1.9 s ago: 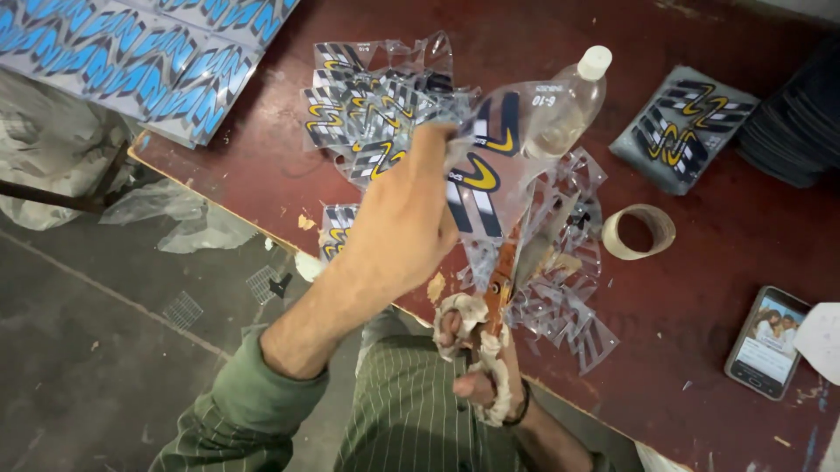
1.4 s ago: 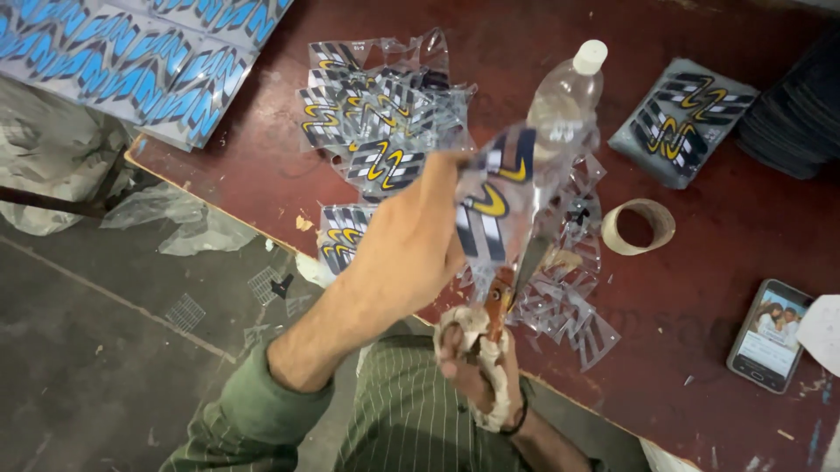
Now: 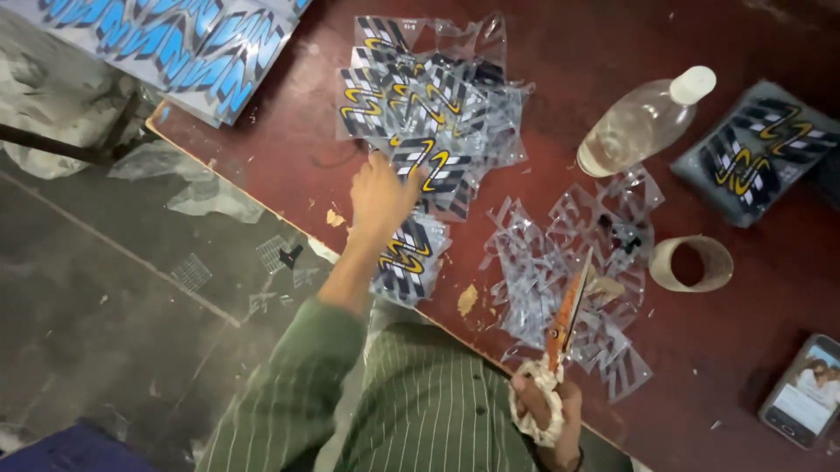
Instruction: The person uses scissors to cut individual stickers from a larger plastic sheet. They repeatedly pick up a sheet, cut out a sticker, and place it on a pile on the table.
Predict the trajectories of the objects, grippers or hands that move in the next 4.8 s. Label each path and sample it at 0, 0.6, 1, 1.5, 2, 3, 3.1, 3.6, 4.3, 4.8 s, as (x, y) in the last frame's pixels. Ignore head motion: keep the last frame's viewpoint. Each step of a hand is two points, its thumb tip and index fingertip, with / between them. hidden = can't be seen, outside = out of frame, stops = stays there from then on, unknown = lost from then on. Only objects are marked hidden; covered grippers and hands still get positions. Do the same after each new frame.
orange scissors with cloth-wrapped handles: (556, 336) (545, 325) (474, 314) (516, 295) (527, 312) (573, 299) (597, 320) (586, 333) (566, 328) (497, 308)
clear sticker with navy and yellow logo: (428, 165) (411, 128) (505, 127) (566, 224) (575, 290) (374, 253) (360, 235) (349, 197) stops
left hand: (418, 181)/(385, 164) (405, 143)/(398, 139) (443, 114)/(478, 75) (481, 184)/(508, 147) (480, 222)/(500, 190) (425, 258)/(413, 243) (384, 251)/(370, 236) (397, 131)/(372, 110) (425, 86)/(411, 51) (398, 60)/(418, 19)
right hand: (522, 382)/(524, 398) (510, 371)/(514, 373) (458, 390)/(461, 337) (490, 353)/(488, 313) (518, 338)/(490, 318) (530, 367)/(536, 335) (563, 369)/(549, 346) (536, 402)/(534, 405) (529, 375)/(522, 373) (456, 373)/(471, 348)

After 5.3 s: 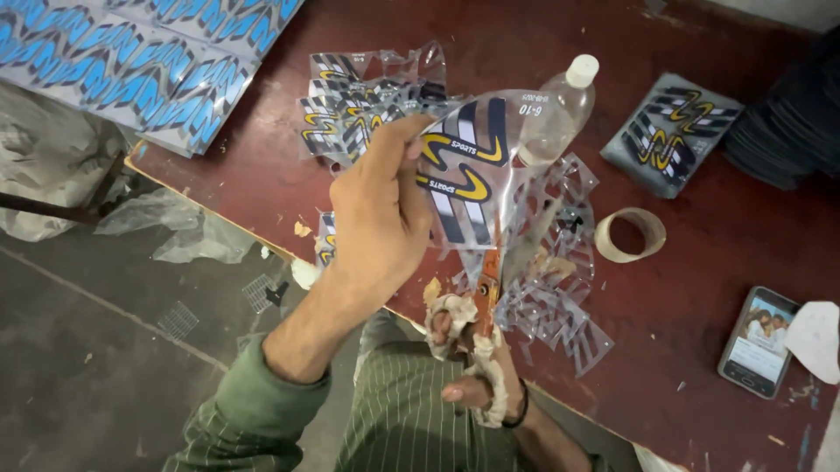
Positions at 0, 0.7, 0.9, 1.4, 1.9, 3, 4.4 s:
orange scissors with cloth-wrapped handles: (487, 291) (515, 308) (496, 331) (499, 337) (519, 326) (524, 349) (501, 333)
clear sticker with navy and yellow logo: (466, 170) (485, 219) (478, 216) (469, 229) (416, 285) (358, 244) (358, 244)
clear sticker with navy and yellow logo: hidden (379, 137) (379, 137) (379, 137) (379, 137) (396, 136) (449, 243)
left hand: (401, 161)/(425, 119) (423, 207)/(452, 169) (419, 191)/(440, 167) (420, 213)/(436, 194) (402, 278)/(408, 265) (393, 138)/(387, 124) (436, 247)/(429, 229)
right hand: (442, 399)/(442, 330) (506, 336)/(466, 334) (498, 346)/(476, 331) (478, 382)/(467, 345) (513, 377)/(495, 366) (484, 382)/(496, 378) (463, 369)/(455, 341)

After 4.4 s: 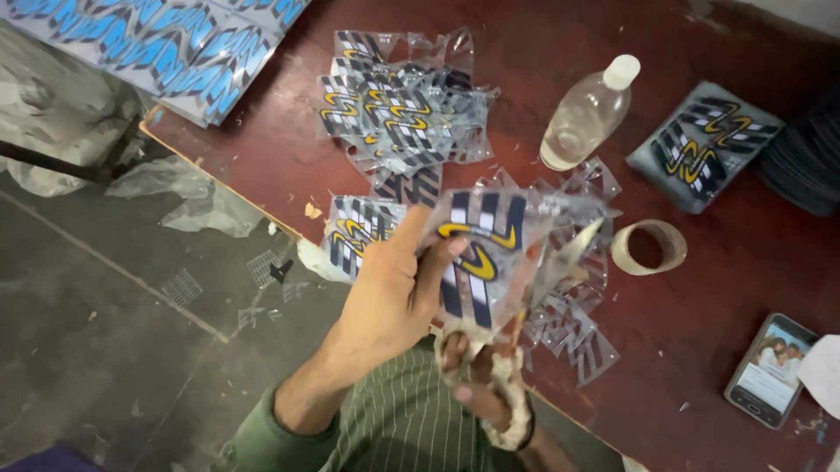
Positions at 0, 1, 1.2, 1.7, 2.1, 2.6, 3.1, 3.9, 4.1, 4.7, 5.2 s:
orange scissors with cloth-wrapped handles: (512, 328) (558, 349) (532, 354) (496, 289) (491, 307) (502, 328) (539, 298) (558, 348) (548, 332) (557, 357) (475, 311)
clear sticker with navy and yellow logo: (478, 254) (345, 226) (345, 226) (345, 226) (345, 226) (345, 226) hidden hidden hidden hidden hidden
clear sticker with navy and yellow logo: (407, 123) (402, 126) (408, 116) (471, 178) (468, 199) (470, 239) (413, 253) (379, 238) stops
clear sticker with navy and yellow logo: hidden hidden hidden (371, 92) (371, 92) (371, 92) (371, 92) (397, 101) (393, 98) (395, 99) (419, 53)
left hand: (454, 242)/(447, 222) (403, 127)/(367, 112) (400, 124)/(397, 109) (447, 182)/(431, 171) (441, 206)/(425, 194) (450, 243)/(434, 232) (400, 256)/(387, 243) (385, 106)/(366, 91) (390, 105)/(368, 91) (382, 107)/(370, 100) (389, 62)/(388, 40)
right hand: (471, 363)/(464, 332) (517, 392)/(519, 391) (507, 392)/(512, 374) (457, 385)/(452, 314) (442, 356)/(456, 347) (476, 374)/(470, 343) (516, 349)/(506, 321) (519, 390)/(515, 394) (514, 383)/(510, 388) (503, 391)/(509, 392) (439, 370)/(462, 339)

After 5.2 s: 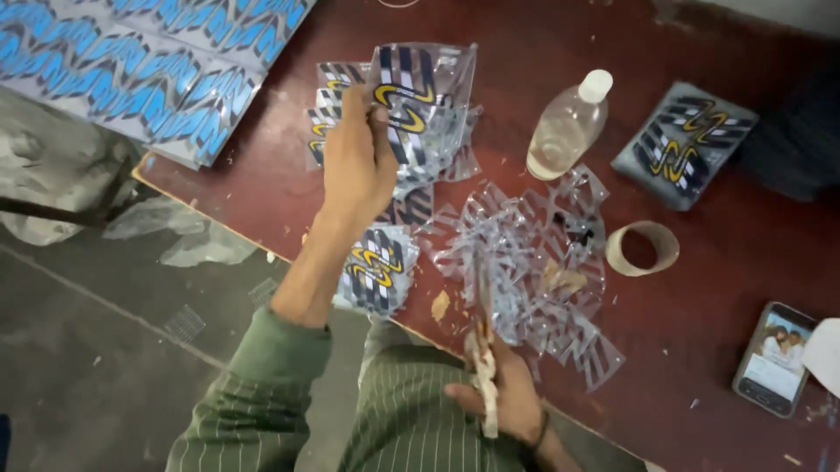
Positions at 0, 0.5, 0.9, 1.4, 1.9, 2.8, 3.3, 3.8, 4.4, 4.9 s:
orange scissors with cloth-wrapped handles: (482, 334) (464, 315) (489, 330) (533, 328) (573, 333) (542, 363) (454, 318) (479, 319) (504, 330) (517, 310)
clear sticker with navy and yellow logo: (406, 105) (400, 211) (467, 267) (484, 336) (341, 273) (330, 241) stops
clear sticker with navy and yellow logo: hidden (371, 135) (371, 135) (371, 135) (371, 135) (387, 113) (409, 171) (445, 219) (473, 253) (458, 287)
left hand: (381, 111)/(378, 93) (394, 200)/(382, 178) (430, 241)/(425, 212) (450, 288)/(449, 264) (359, 264)/(331, 238) (390, 131)/(380, 107) (401, 193)/(398, 157) (413, 241)/(416, 187) (430, 272)/(443, 225) (441, 289)/(443, 260)
right hand: (451, 396)/(472, 363) (433, 434)/(427, 356) (451, 387)/(451, 354) (511, 372)/(499, 318) (557, 362)/(528, 364) (503, 383)/(516, 381) (455, 408)/(422, 349) (434, 386)/(451, 370) (471, 373)/(469, 354) (488, 371)/(496, 333)

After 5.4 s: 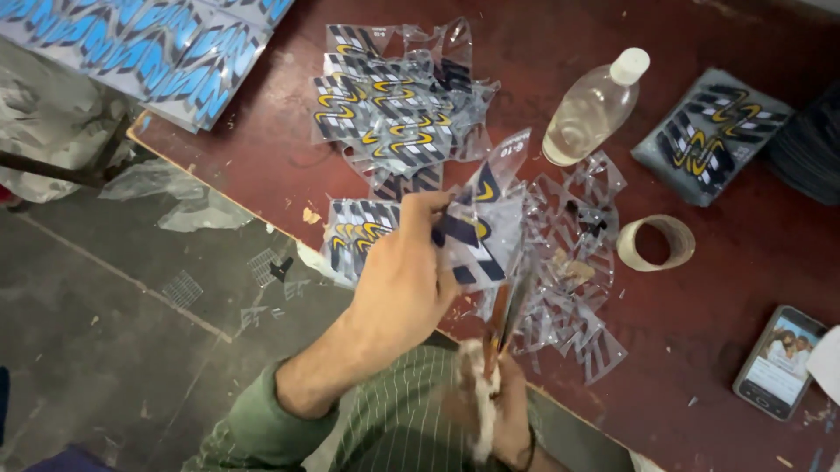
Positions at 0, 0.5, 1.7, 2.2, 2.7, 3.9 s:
orange scissors with cloth-wrapped handles: (493, 341) (553, 342) (491, 316) (503, 309) (474, 354) (513, 337)
clear sticker with navy and yellow logo: (475, 226) (385, 243) (353, 245) stops
clear sticker with navy and yellow logo: (395, 93) (395, 93) (430, 135) (424, 199) (434, 185) (463, 288)
left hand: (435, 252)/(433, 197) (378, 250)/(347, 236) (398, 146)/(412, 133) (388, 220)/(402, 208) (447, 179)/(427, 168) (473, 266)/(454, 250)
right hand: (448, 408)/(471, 370) (509, 382)/(515, 377) (458, 336)/(511, 322) (471, 343)/(492, 336) (470, 422)/(446, 364) (483, 385)/(483, 319)

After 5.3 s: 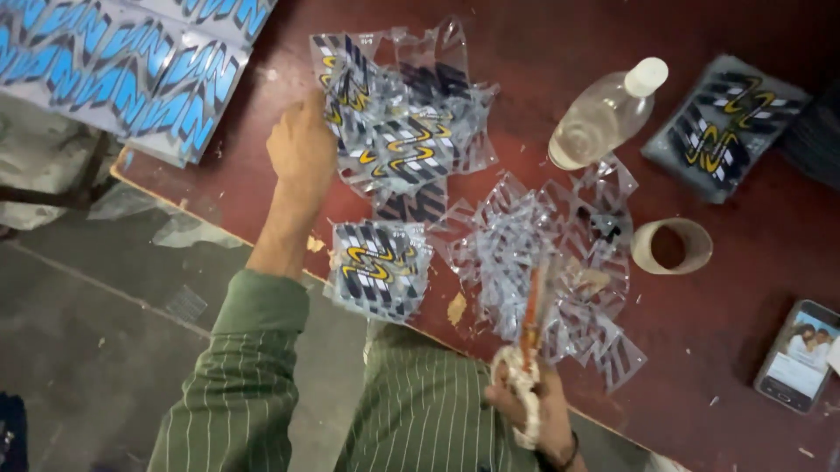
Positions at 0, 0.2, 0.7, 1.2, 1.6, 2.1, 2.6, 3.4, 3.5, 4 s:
orange scissors with cloth-wrapped handles: (530, 338) (482, 336) (484, 306) (503, 324) (534, 296) (554, 311) (566, 333) (469, 304) (472, 300) (493, 305)
clear sticker with navy and yellow logo: (344, 89) (351, 91) (421, 250) (476, 349) (455, 401) (353, 268) (296, 256) stops
clear sticker with navy and yellow logo: (409, 147) (409, 147) (409, 147) (409, 147) (409, 147) (409, 147) (401, 134) (387, 213) (387, 226) (408, 271)
left hand: (319, 118)/(322, 94) (323, 122)/(320, 81) (387, 221)/(398, 183) (427, 254)/(442, 223) (426, 276)/(440, 251) (346, 248)/(316, 229) (401, 143)/(375, 133) (370, 192)/(372, 181) (366, 202)/(367, 189) (387, 234)/(395, 224)
right hand: (498, 389)/(502, 374) (455, 409)/(470, 349) (430, 382)/(442, 343) (502, 346)/(466, 341) (466, 369)/(474, 313) (512, 358)/(512, 356) (523, 377)/(521, 383) (452, 421)/(432, 343) (435, 389)/(438, 348) (462, 357)/(459, 349)

